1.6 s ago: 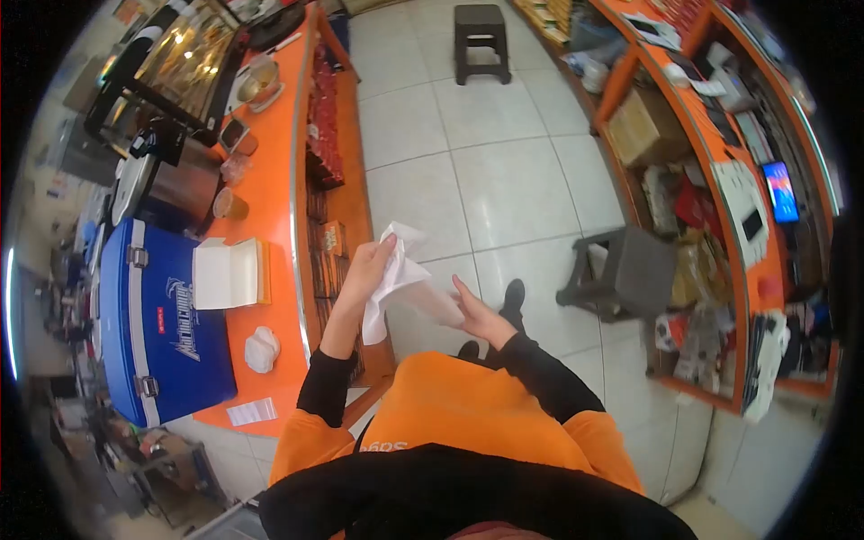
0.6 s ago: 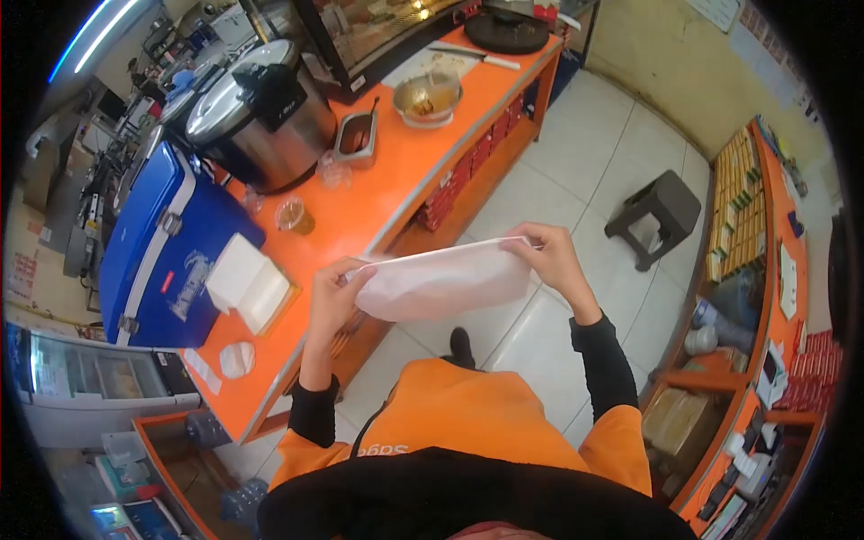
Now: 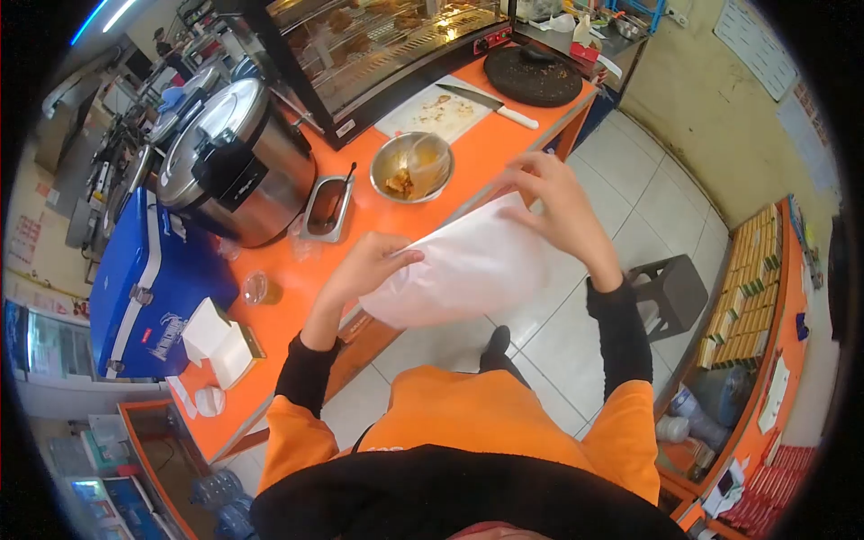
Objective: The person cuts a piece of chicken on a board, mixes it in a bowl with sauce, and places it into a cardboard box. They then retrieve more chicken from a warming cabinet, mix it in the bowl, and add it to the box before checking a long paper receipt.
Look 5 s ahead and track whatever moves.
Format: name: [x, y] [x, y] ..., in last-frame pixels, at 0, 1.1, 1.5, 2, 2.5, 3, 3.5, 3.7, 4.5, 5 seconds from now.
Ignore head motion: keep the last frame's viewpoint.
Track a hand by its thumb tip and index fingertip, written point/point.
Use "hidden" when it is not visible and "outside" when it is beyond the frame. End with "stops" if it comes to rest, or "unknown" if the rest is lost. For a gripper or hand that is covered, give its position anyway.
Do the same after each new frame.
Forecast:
white paper liner sheet: [459, 267] [351, 266] [266, 338] [199, 369] [240, 359] [245, 353] [232, 344] [237, 343] [252, 340] [249, 339]
white cardboard takeaway box: [223, 343] [223, 343] [223, 343] [223, 343] [225, 337] [232, 327] [219, 325] [225, 326] [241, 323] [240, 324]
left hand: [421, 260]/[416, 258] [329, 285]/[303, 275] [256, 357]/[250, 345] [189, 373]/[191, 367] [232, 349]/[234, 344] [237, 340]/[236, 336] [227, 338]/[228, 330] [230, 333]/[230, 327] [238, 336]/[236, 327] [233, 330]/[233, 323]
right hand: [504, 212]/[502, 194] [374, 253]/[374, 259] [283, 322]/[274, 301] [218, 361]/[209, 356] [255, 361]/[252, 351] [256, 348]/[259, 343] [243, 346]/[241, 340] [249, 346]/[247, 339] [259, 351]/[266, 346] [259, 351]/[268, 346]

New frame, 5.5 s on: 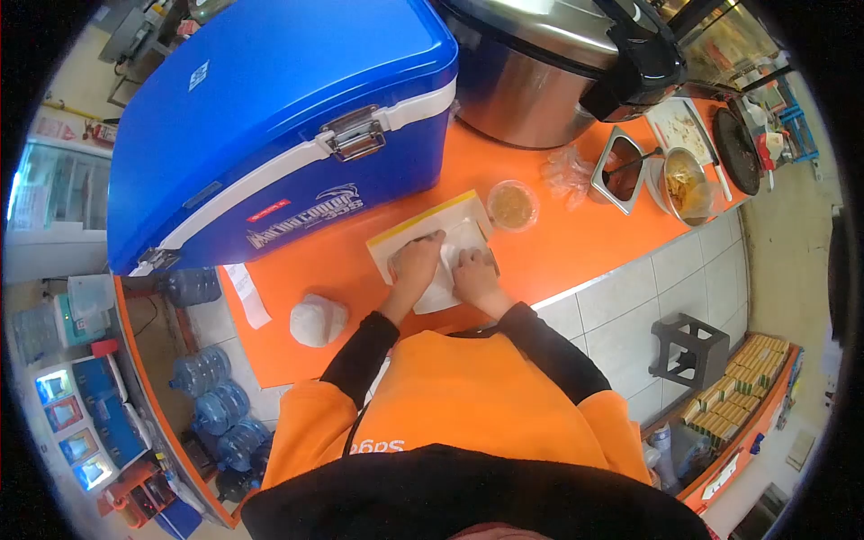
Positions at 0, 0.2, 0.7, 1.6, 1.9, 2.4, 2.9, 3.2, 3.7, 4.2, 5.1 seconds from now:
steel mixing bowl: [684, 186] [684, 186] [684, 186] [684, 186] [684, 186] [684, 186] [684, 186] [684, 186] [685, 186] [680, 214] [426, 380]
sauced chicken pieces: [676, 189] [676, 189] [676, 189] [676, 189] [676, 189] [676, 189] [676, 189] [676, 189] [678, 189] [669, 220] [464, 261]
clear plastic glove: [567, 174] [567, 174] [567, 174] [625, 243] [681, 256] [572, 170] [567, 177] stops
sauce-stained plastic glove: [695, 197] [695, 197] [695, 197] [695, 197] [695, 197] [695, 197] [697, 196] [708, 204] [682, 190] [675, 216] [492, 247]
left hand: [435, 249]/[436, 243] [435, 258]/[440, 250] [426, 263]/[431, 245] [646, 284]/[656, 271] [697, 292]/[704, 287] [625, 190]/[626, 175] [715, 210]/[713, 199] [733, 234]/[736, 226] [681, 218]/[664, 211] [672, 248]/[654, 232] [433, 431]/[399, 427]
right hand: [456, 285]/[460, 270] [454, 273]/[457, 252] [495, 257]/[494, 240] [681, 265]/[670, 244] [742, 275]/[728, 249] [743, 218]/[734, 203] [711, 200]/[700, 198] [731, 192]/[714, 184] [693, 204]/[680, 179] [684, 231]/[671, 221] [474, 276]/[455, 262]

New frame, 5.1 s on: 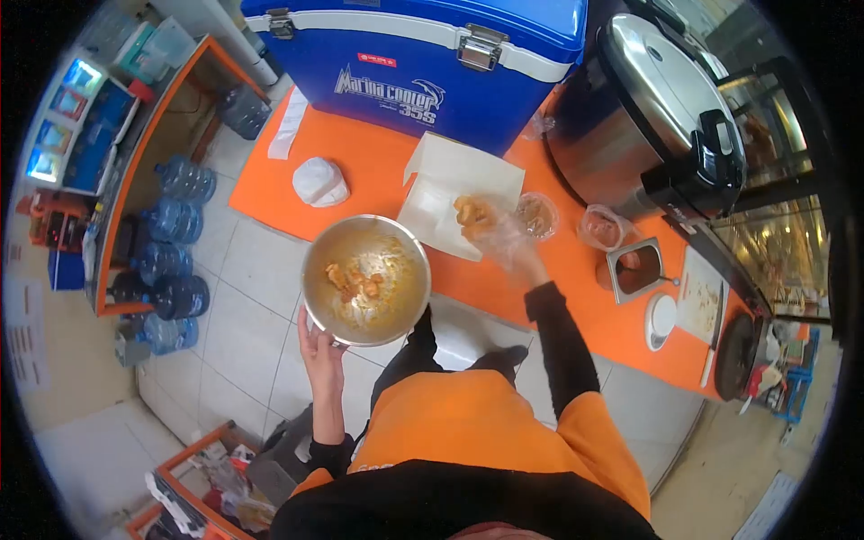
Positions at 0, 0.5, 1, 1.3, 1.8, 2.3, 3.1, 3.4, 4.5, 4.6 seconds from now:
steel mixing bowl: [365, 279] [346, 269] [393, 262] [398, 261] [392, 256] [334, 253] [376, 253] [597, 329] [692, 328] [692, 328]
sauce-stained plastic glove: [498, 232] [495, 226] [419, 257] [409, 271] [409, 296] [493, 235] [548, 252] [662, 383] [672, 351] [673, 353]
left hand: [330, 331]/[305, 307] [308, 314]/[290, 293] [340, 302]/[324, 271] [346, 299]/[332, 264] [354, 298]/[336, 263] [298, 296]/[277, 273] [325, 294]/[305, 264] [551, 332]/[550, 289] [687, 377]/[695, 370] [684, 391]/[692, 381]
right hand: [470, 233]/[465, 210] [470, 224]/[472, 219] [391, 266]/[371, 237] [389, 286]/[364, 263] [382, 301]/[375, 286] [478, 231]/[472, 219] [530, 238]/[532, 223] [696, 369]/[690, 346] [711, 392]/[706, 377] [713, 399]/[709, 385]

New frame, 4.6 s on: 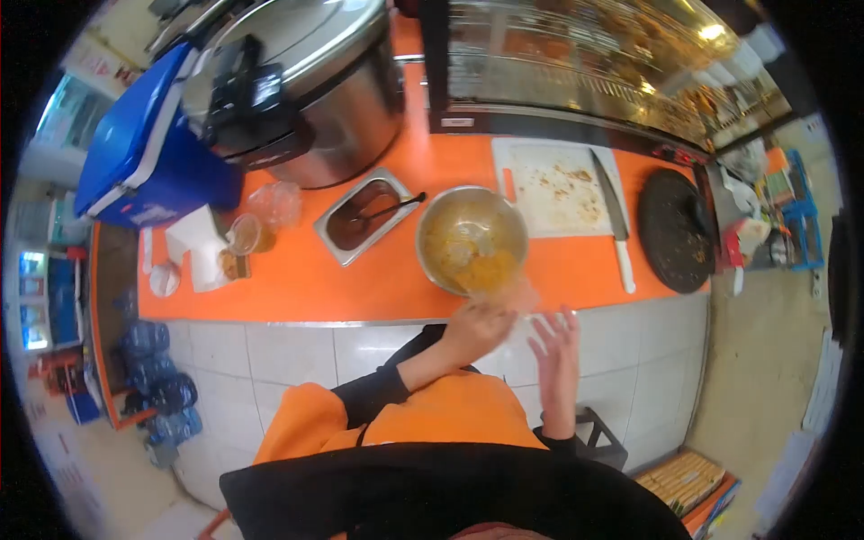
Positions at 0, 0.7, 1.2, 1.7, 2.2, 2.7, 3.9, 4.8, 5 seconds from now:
steel mixing bowl: [471, 240] [471, 239] [465, 224] [458, 220] [457, 214] [457, 214] [457, 214] [468, 210] [537, 194]
white digital kitchen scale: [478, 253] [478, 253] [478, 253] [478, 253] [478, 253] [478, 253] [478, 253] [478, 263] [478, 232]
clear plastic glove: [275, 204] [279, 206] [237, 211] [289, 323] [508, 364] [571, 360] [516, 277] [526, 264] [574, 257]
sauce-stained plastic glove: [495, 279] [506, 203] stops
left hand: [509, 330]/[512, 313] [265, 191]/[260, 198] [221, 226]/[212, 218] [289, 364]/[278, 357] [497, 409]/[510, 403] [582, 420]/[592, 412] [413, 259]/[413, 246] [458, 261]/[432, 238] [481, 247]/[450, 207]
right hand: [558, 330]/[558, 306] [522, 281]/[510, 273] [500, 269]/[514, 246] [490, 273]/[502, 264] [521, 372]/[502, 363] [602, 342]/[569, 330] [494, 267]/[501, 267] [513, 229]/[513, 226] [565, 222]/[563, 219]

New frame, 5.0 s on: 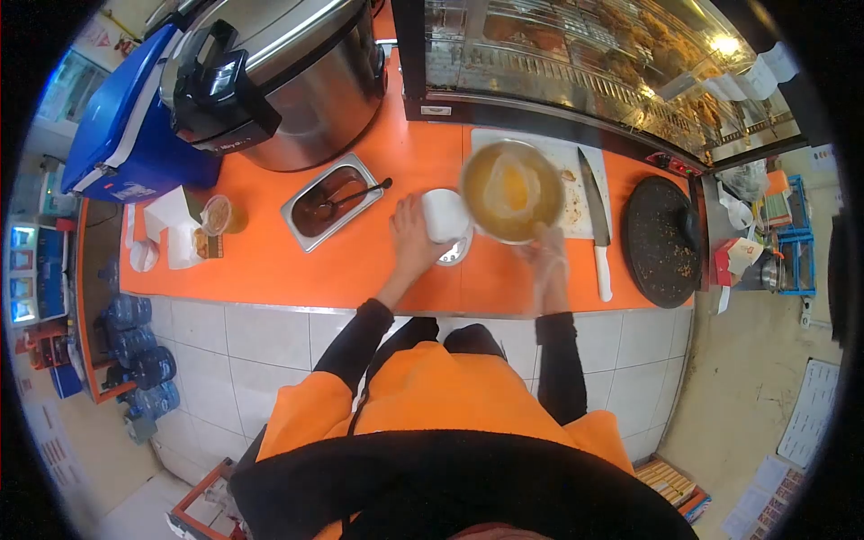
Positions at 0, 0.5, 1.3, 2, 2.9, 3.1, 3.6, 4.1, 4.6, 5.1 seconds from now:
steel mixing bowl: [512, 190] [539, 195] [539, 195] [454, 210] [440, 214] stops
white digital kitchen scale: [447, 225] [438, 245] [450, 255] [443, 267] stops
clear plastic glove: [545, 259] [533, 286] [577, 265] [517, 264] [540, 251] [569, 250] [553, 115] [483, 42] [603, 68] [710, 117]
sauce-stained plastic glove: [512, 185] [512, 185] [512, 185] [512, 185] [480, 234] [488, 238] stops
sliding glass cabinet door: hidden hidden hidden [542, 60] [542, 60] [542, 60] [542, 60] [564, 17] [663, 60] [679, 74]
left hand: [449, 241]/[418, 198] [415, 235]/[442, 222] [457, 260]/[439, 215] [375, 239]/[356, 226] [477, 288]/[491, 271] [481, 295]/[499, 278] [480, 310]/[499, 291] [414, 169]/[394, 137] outside outside
right hand: [538, 222]/[537, 219] [528, 261]/[530, 249] [572, 227]/[569, 230] [495, 224]/[492, 226] [539, 217]/[517, 219] [575, 214]/[564, 208] [565, 91]/[543, 75] [479, 16]/[469, 6] [583, 44]/[585, 44] [713, 83]/[709, 69]

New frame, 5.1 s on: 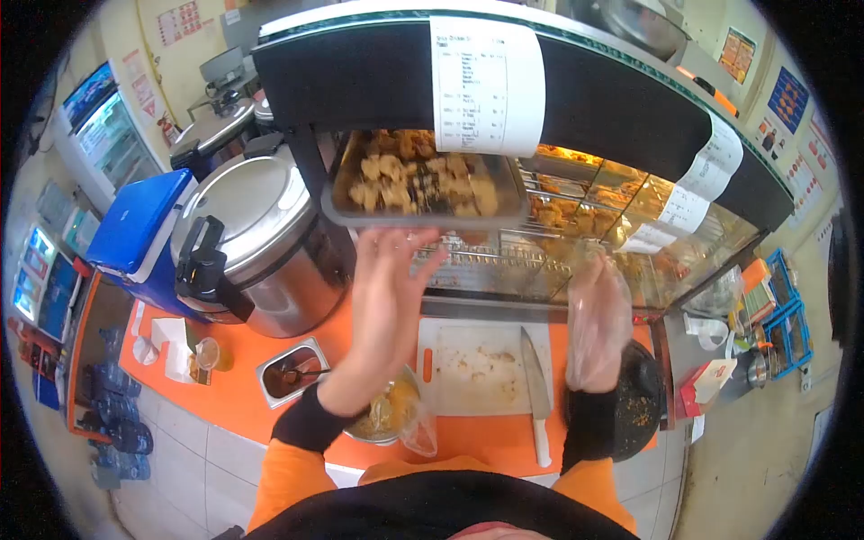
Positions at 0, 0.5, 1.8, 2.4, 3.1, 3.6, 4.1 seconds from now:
clear plastic glove: [598, 308] [412, 185] [465, 201] [410, 247] [374, 212] [511, 359] [362, 398]
steel tray of fried chicken: [424, 178] [419, 238] [413, 228] [414, 225] [398, 224] [449, 231] [436, 225]
handful of fried chicken bits: [402, 146] [370, 193] [410, 207] [345, 267] [325, 227] [380, 376] [337, 415]
left hand: [404, 241]/[399, 226] [385, 379]/[372, 329] [355, 370]/[357, 327] [342, 367]/[341, 325] [330, 342]/[343, 320] [325, 308]/[356, 293] [326, 301]/[357, 302]
right hand: [605, 267]/[601, 251] [385, 228]/[366, 167] [432, 216]/[419, 170] [429, 284]/[358, 252] [358, 233]/[342, 207] [480, 308]/[464, 265] [351, 410]/[348, 389]

